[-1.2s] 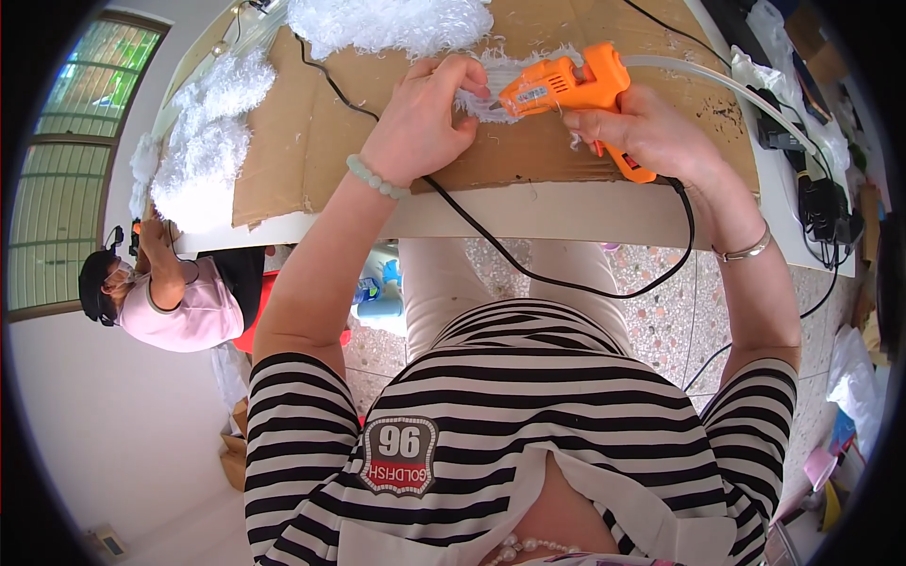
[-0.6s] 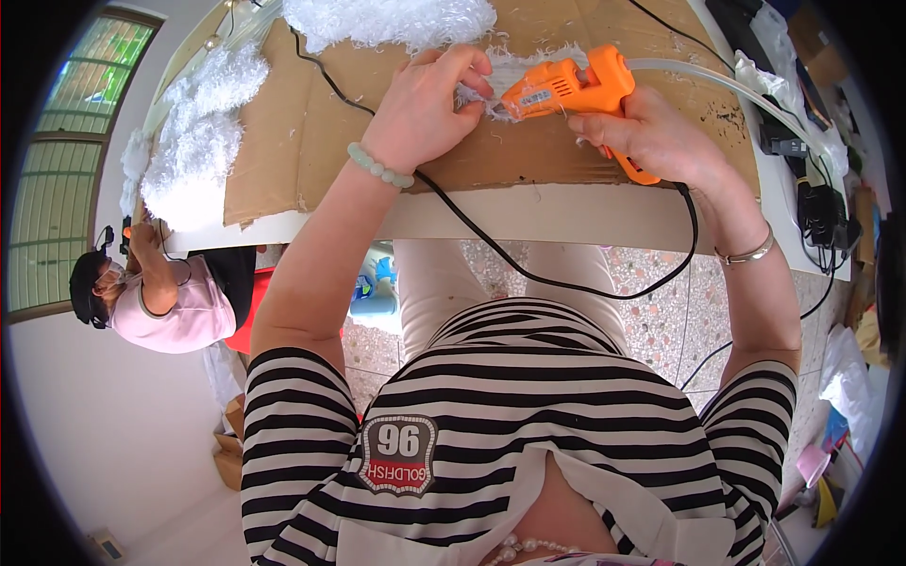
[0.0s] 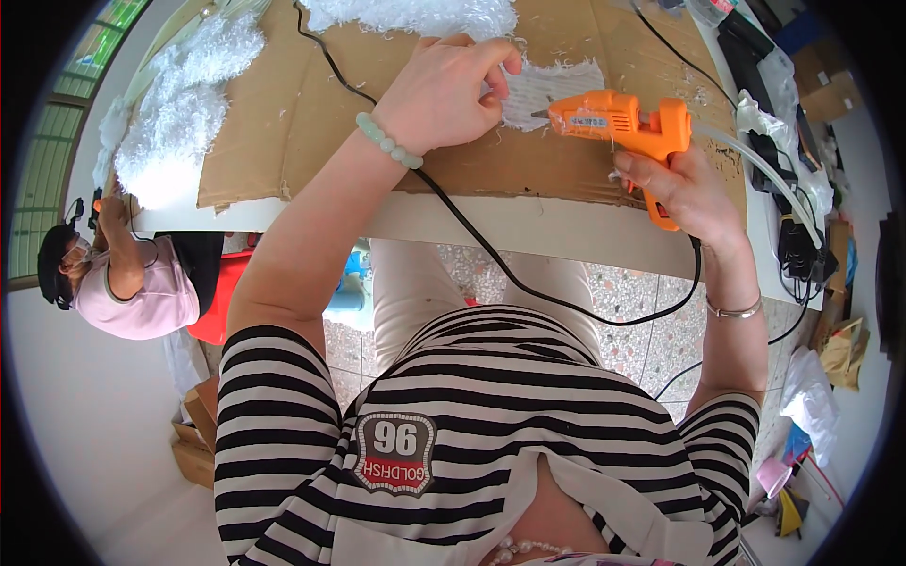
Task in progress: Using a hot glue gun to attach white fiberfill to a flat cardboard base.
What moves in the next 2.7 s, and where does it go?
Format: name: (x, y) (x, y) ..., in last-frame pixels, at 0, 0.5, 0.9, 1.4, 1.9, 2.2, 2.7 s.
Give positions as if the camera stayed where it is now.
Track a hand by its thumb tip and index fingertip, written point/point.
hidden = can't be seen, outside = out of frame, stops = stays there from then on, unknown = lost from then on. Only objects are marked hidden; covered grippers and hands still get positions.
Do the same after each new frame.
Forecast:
orange hot glue gun: (633, 125) (609, 133) (633, 144) (649, 135) (649, 132) (647, 136) (629, 141)
right hand: (624, 165)/(621, 149) (601, 173)/(602, 161) (621, 184)/(624, 179) (637, 176)/(639, 166) (639, 174)/(642, 167) (635, 179)/(639, 173) (618, 183)/(623, 181)

